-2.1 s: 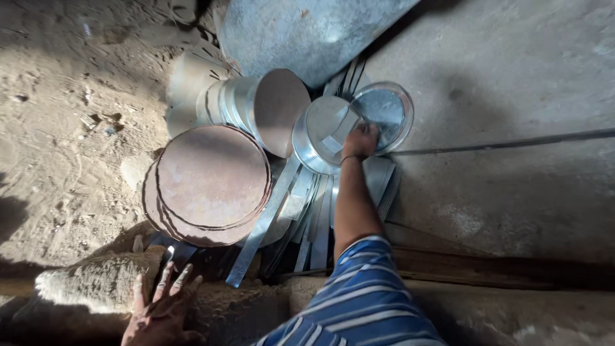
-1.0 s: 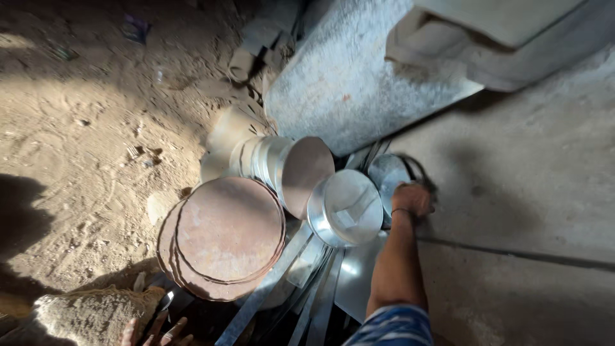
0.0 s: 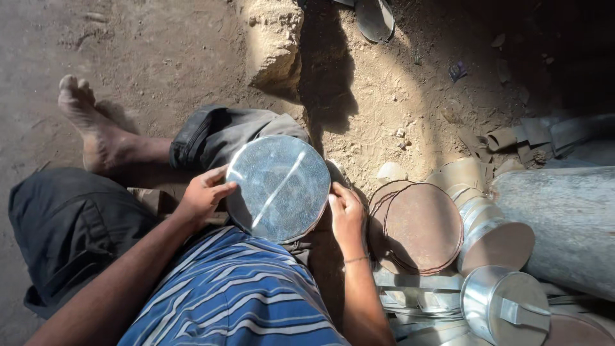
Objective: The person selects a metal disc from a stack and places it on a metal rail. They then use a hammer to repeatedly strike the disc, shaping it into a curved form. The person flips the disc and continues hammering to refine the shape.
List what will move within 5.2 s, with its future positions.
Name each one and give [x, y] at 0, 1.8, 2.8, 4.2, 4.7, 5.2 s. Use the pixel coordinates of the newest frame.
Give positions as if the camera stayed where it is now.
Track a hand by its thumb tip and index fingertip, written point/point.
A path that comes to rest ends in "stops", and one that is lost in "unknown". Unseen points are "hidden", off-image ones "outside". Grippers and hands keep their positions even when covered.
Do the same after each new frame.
galvanized disc with yellow marks: hidden [321, 212] [309, 210] [395, 235] stops
rusty brown disc: hidden hidden [445, 225] [409, 226] stops
bluish galvanized disc: hidden hidden hidden hidden [507, 228] [434, 213]
right hand: [334, 197]/[336, 186] [372, 228]/[372, 229] [447, 254]/[430, 251] [450, 204]/[464, 218] [524, 234]/[525, 242] [458, 252]/[451, 240]

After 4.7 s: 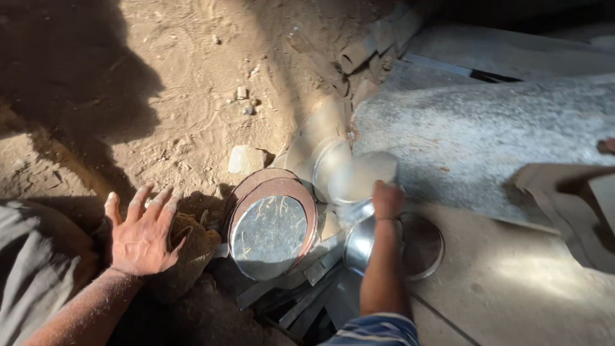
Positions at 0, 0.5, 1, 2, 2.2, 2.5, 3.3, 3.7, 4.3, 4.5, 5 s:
bluish galvanized disc: [363, 179] [287, 247] [253, 242] hidden hidden hidden hidden hidden hidden hidden hidden
left hand: [187, 236]/[173, 192] [183, 227]/[172, 199] outside unknown
right hand: [377, 183]/[378, 189] [322, 281]/[313, 265] [293, 279]/[285, 265] outside outside [22, 265]/[19, 249] [293, 213]/[287, 216] [306, 157]/[309, 141] [320, 178]/[331, 182] [316, 169]/[327, 170] [321, 177]/[320, 171]

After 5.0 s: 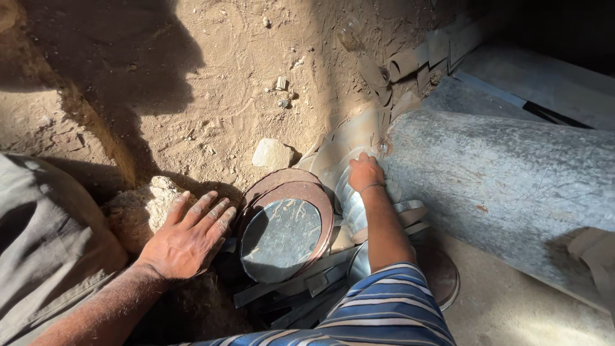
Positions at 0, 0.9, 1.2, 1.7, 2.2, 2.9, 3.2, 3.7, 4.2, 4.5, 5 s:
shiny silver disc: [357, 178] [396, 137] [374, 129] [149, 138] outside hidden hidden hidden hidden hidden hidden
left hand: [213, 240]/[232, 204] [218, 231]/[238, 195] [219, 222]/[235, 191] outside unknown
right hand: [351, 172]/[351, 165] [438, 174]/[441, 171] [414, 201]/[411, 189] [221, 245]/[208, 221] outside outside outside outside outside outside outside

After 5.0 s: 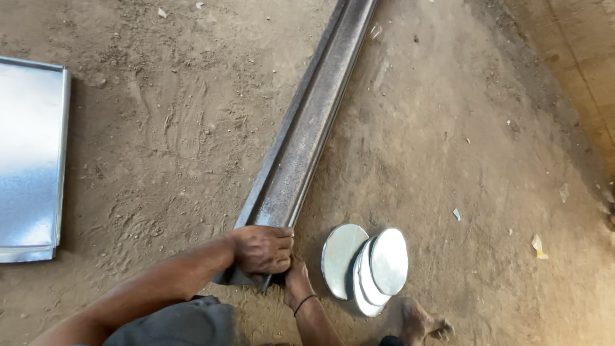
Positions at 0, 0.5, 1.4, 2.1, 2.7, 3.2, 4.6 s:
shiny silver disc: [388, 261] [388, 261] [388, 261] [388, 261] [388, 261] [388, 261] [342, 231]
long steel rail: [309, 135] [285, 136] [318, 146] [309, 146] [317, 192] stops
left hand: [266, 280]/[280, 258] [198, 257]/[238, 221] [269, 235]/[272, 232] [269, 213]/[247, 203] [310, 222]/[297, 182] [373, 331]/[399, 269] [316, 164]/[310, 186]
right hand: [287, 250]/[274, 250] [240, 233]/[243, 228] [285, 259]/[282, 254] outside outside [355, 339]/[353, 338] [335, 292]/[344, 279]

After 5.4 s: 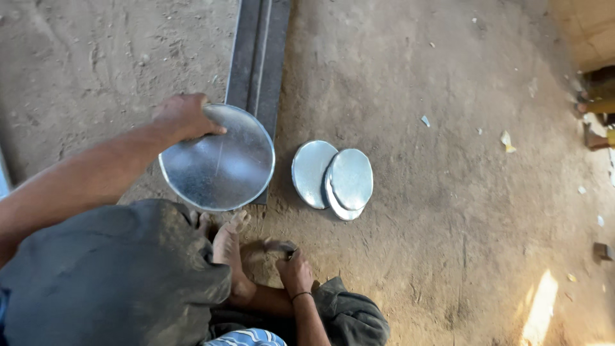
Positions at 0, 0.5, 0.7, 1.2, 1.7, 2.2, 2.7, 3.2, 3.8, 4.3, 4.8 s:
wooden-handled hammer: [281, 251] [337, 185] [288, 191] [296, 162] [343, 170] [291, 188] [310, 175] [329, 207] [314, 160] [273, 164] [273, 178]
left hand: [228, 134]/[206, 100] [228, 149]/[210, 107] [225, 149]/[203, 110] [220, 145]/[196, 111] [213, 142]/[183, 122] [204, 136]/[172, 123] [194, 123]/[171, 132] [189, 124]/[170, 143] [188, 125]/[167, 138] [185, 125]/[169, 125] [215, 133]/[186, 103]
right hand: [283, 256]/[293, 252] [306, 230]/[304, 236] [290, 239]/[285, 245] [302, 210]/[292, 224] [322, 217]/[309, 231] [287, 248]/[289, 231] [300, 228]/[291, 243] [303, 236]/[291, 250] [303, 202]/[290, 217] [275, 201]/[269, 219] [282, 230]/[276, 244]

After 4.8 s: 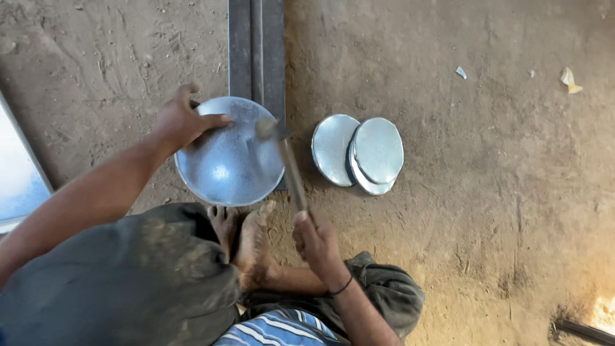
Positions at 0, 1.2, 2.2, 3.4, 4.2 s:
wooden-handled hammer: [286, 163] [316, 135] [314, 149] [297, 147] [275, 147]
left hand: [224, 124]/[192, 98] [223, 130]/[189, 118] [209, 135]/[178, 140] [210, 135]/[179, 142] [202, 133]/[181, 140]
right hand: [304, 216]/[300, 230] [315, 178]/[311, 201] [314, 201]/[309, 217] [305, 194]/[301, 209] [287, 185]/[289, 207]

